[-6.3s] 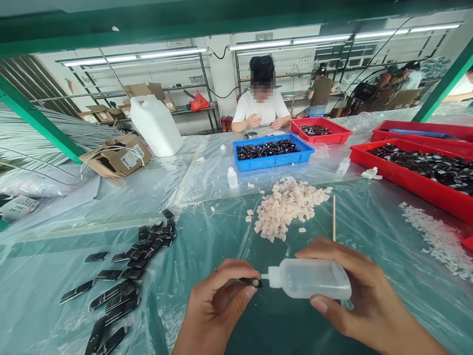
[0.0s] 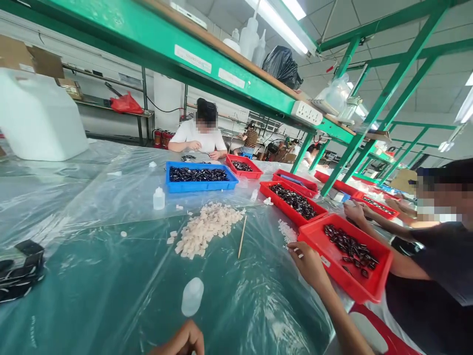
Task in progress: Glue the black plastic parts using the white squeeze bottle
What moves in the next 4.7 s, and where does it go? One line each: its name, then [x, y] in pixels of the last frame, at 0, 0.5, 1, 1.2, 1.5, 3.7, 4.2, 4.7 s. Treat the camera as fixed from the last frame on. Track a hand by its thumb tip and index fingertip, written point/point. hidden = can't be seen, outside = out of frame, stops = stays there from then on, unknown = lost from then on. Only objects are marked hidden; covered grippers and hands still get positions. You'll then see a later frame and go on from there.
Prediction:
black plastic part: hidden hidden outside outside outside hidden [262, 327] hidden
right hand: [285, 245]/[284, 248] [280, 239]/[284, 245] outside outside outside unknown

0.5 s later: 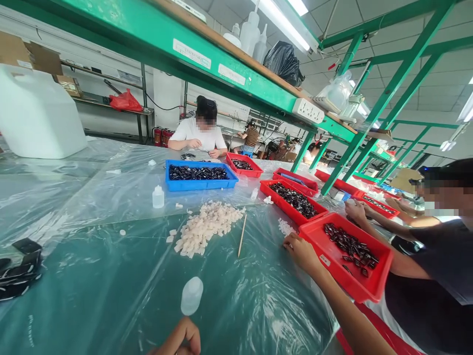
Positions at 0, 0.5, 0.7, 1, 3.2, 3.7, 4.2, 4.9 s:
black plastic part: hidden outside outside outside hidden [261, 328] hidden hidden
right hand: [280, 239]/[284, 245] outside outside outside unknown

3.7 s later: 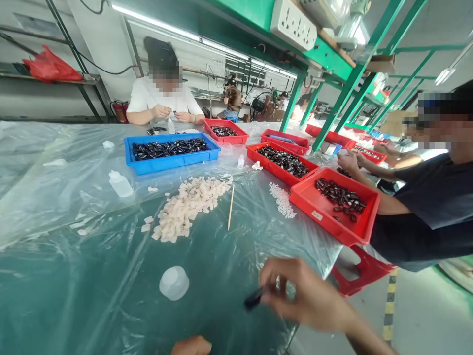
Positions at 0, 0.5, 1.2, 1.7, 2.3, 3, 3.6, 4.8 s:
white squeeze bottle: [174, 283] [174, 283] [174, 283] [186, 271] [182, 271] [183, 276] [185, 279] [190, 268]
black plastic part: hidden hidden hidden [44, 290] [121, 297] [118, 308] [125, 307] [121, 313]
right hand: [262, 291]/[263, 290] [252, 207]/[249, 208] [194, 294]/[180, 282] [189, 289]/[185, 273] [189, 285]/[179, 271] [196, 280]/[172, 265] [196, 283]/[174, 275] [199, 274]/[184, 259]

